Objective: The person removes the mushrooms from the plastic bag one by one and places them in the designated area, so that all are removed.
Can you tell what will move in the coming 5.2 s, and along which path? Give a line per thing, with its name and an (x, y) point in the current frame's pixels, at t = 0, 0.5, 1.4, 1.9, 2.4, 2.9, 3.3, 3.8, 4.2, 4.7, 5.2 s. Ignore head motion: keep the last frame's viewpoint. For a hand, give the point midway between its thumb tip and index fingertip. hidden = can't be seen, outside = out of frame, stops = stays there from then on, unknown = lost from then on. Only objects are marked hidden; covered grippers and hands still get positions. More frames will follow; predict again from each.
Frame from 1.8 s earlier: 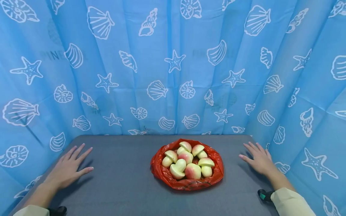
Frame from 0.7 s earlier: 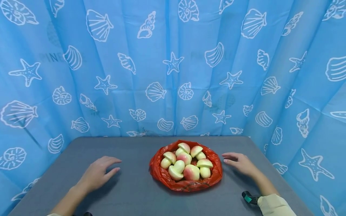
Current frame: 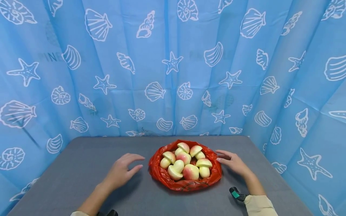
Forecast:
cream mushroom with pink cap: (176, 170) (176, 170) (176, 170) (177, 168) (178, 167) (176, 162) (173, 152) (163, 141) (150, 141) (141, 143) (140, 144)
left hand: (148, 163) (160, 160) (181, 163) (186, 165) (187, 165) (184, 159) (178, 149) (166, 139) (152, 139) (143, 142) (141, 146)
right hand: (219, 155) (215, 157) stops

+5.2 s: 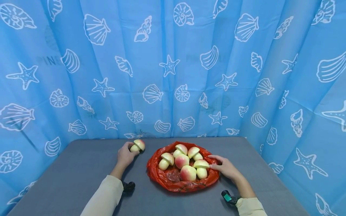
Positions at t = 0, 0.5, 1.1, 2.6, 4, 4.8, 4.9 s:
left hand: (139, 148) (143, 147) (142, 148) (157, 143) (173, 158) stops

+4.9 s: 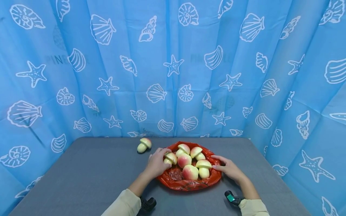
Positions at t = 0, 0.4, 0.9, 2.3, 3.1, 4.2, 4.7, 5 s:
cream mushroom with pink cap: (170, 159) (170, 160) (168, 153) (137, 138) (130, 143) (131, 144) stops
left hand: (175, 159) (174, 159) (173, 153) (140, 137) (132, 143) stops

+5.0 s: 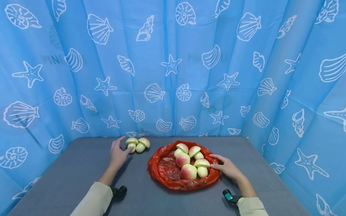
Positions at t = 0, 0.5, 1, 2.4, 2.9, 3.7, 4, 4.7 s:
cream mushroom with pink cap: (189, 172) (189, 172) (189, 172) (189, 172) (190, 172) (188, 170) (183, 166) (166, 162)
left hand: (132, 142) (146, 141) (163, 145) (193, 168) (195, 170) (193, 168) (188, 165) (168, 159)

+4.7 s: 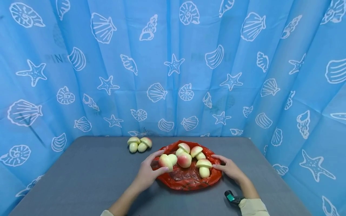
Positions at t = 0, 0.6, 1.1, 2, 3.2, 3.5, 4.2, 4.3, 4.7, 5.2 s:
cream mushroom with pink cap: (168, 162) (149, 157) (134, 158) (116, 155) (117, 151) (118, 149) stops
left hand: (170, 159) (149, 153) (133, 151) (115, 148) (119, 150) (120, 148) (121, 147) stops

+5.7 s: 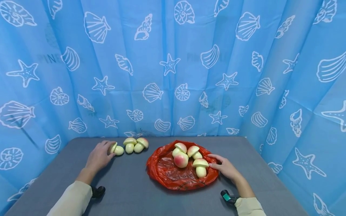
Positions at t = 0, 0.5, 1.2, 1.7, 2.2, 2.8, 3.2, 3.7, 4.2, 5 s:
left hand: (118, 149) (119, 147) (119, 148) (122, 145) (130, 143) (153, 147) (170, 151) (182, 155) (190, 158) (184, 161)

